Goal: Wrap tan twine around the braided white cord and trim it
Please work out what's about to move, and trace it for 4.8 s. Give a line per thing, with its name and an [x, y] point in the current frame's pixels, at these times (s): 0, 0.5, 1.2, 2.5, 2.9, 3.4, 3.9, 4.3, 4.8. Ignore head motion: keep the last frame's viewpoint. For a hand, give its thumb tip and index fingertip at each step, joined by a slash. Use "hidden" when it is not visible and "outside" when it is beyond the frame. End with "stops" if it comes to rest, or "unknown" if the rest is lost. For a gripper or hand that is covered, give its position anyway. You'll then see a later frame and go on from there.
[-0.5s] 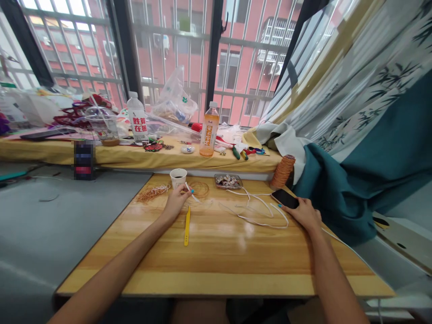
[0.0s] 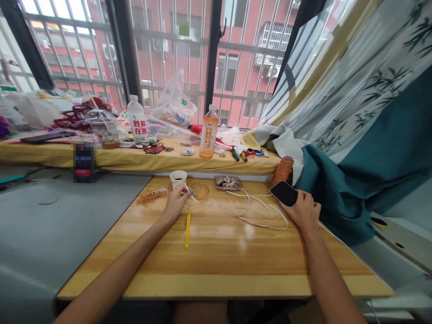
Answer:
short braided white cord: [191, 194] [191, 195] [194, 194] [208, 195] [206, 198] [207, 199] [206, 194] [204, 202] [202, 205]
black smartphone with charging cable: [288, 195] [288, 196] [287, 206] stops
left hand: [191, 192]/[192, 192] [191, 191]/[192, 192] [195, 192]/[195, 192] [199, 198]/[202, 192] [204, 207]/[206, 198] [203, 209]/[208, 202] [197, 194]/[202, 189] [199, 192]/[203, 192] [201, 194]/[200, 195]
right hand: [284, 201]/[296, 191] [284, 200]/[296, 191] [289, 188]/[288, 186] [207, 195]/[203, 194] [205, 198]/[202, 195] [205, 198]/[204, 197] [206, 196]/[203, 198] [204, 199]/[201, 200] [202, 202]/[198, 200]

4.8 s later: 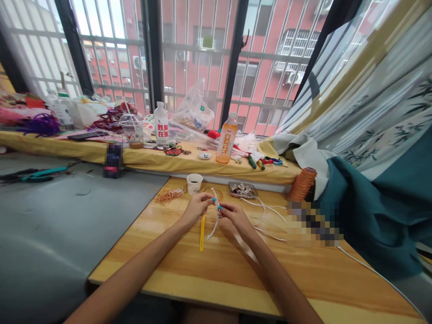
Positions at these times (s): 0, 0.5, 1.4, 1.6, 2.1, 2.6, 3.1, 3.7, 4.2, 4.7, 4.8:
short braided white cord: [217, 211] [216, 212] [215, 207] [215, 207] [214, 205] [212, 205] [215, 202] [212, 202] [216, 199] [216, 213] [218, 209]
left hand: [217, 199]/[215, 200] [216, 200]/[215, 200] [218, 201]/[216, 204] [216, 200]/[215, 203] [214, 198]/[213, 201] [214, 198]/[213, 202] [218, 201]/[219, 202] [215, 200]/[216, 203] [215, 207]/[216, 207] [218, 209]/[216, 213] [218, 206]/[218, 210]
right hand: [218, 208]/[214, 205] [217, 208]/[213, 208] [212, 212]/[210, 216] [213, 213]/[212, 219] [213, 214]/[208, 213] [215, 213]/[212, 221] [217, 208]/[215, 218] [215, 216]/[213, 219] [217, 214]/[214, 204] [219, 214]/[219, 214] [221, 211]/[222, 212]

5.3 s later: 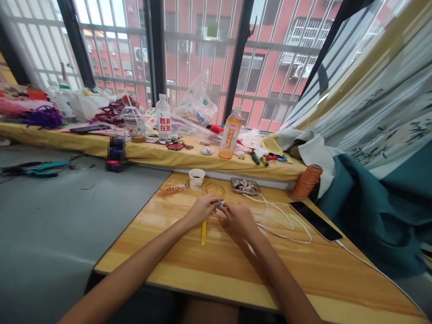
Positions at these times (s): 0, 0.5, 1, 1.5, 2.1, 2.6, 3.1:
left hand: [219, 203]/[224, 203] [220, 201]/[222, 198] [221, 199]/[220, 194] [217, 198]/[220, 194] [216, 197]/[219, 198] [217, 199]/[218, 202] [218, 197]/[221, 195]
right hand: [221, 210]/[222, 212] [222, 201]/[218, 203] [222, 202]/[217, 205] [221, 212]/[217, 209] [219, 204]/[215, 208] [220, 207]/[216, 214] [218, 204]/[216, 212]

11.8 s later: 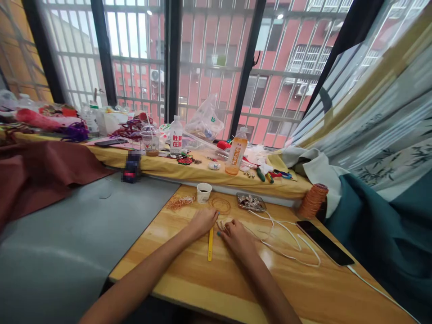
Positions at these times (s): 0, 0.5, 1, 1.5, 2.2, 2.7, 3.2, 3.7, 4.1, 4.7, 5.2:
short braided white cord: [220, 225] [228, 220] [227, 224] [220, 219] [220, 218] [221, 220] stops
black smartphone with charging cable: hidden hidden hidden [329, 245] [323, 243] [323, 242] [325, 243] [326, 245] [321, 240] stops
left hand: [218, 213]/[215, 216] [224, 215]/[229, 214] [225, 216]/[229, 216] [217, 209]/[219, 212] stops
right hand: [225, 230]/[225, 229] [231, 220]/[225, 221] [228, 223]/[224, 230] [286, 228]/[280, 220] [330, 257]/[341, 246] [327, 252]/[325, 247] unknown

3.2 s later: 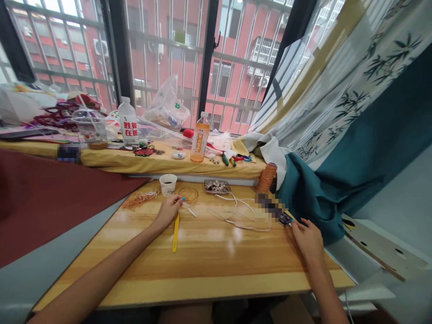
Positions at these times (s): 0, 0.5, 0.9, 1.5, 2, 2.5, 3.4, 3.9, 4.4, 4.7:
short braided white cord: [188, 209] [189, 209] [189, 209] [189, 209] [189, 208] [189, 205] [192, 204] [212, 198] [212, 198] [196, 204]
left hand: [183, 200]/[184, 203] [184, 200]/[185, 203] [184, 199]/[185, 202] [184, 199]/[184, 203] [184, 199]/[185, 202] [183, 196]/[185, 200] [192, 200]/[193, 203] [186, 190]/[188, 191] [189, 163]/[191, 164] [190, 162]/[194, 158]

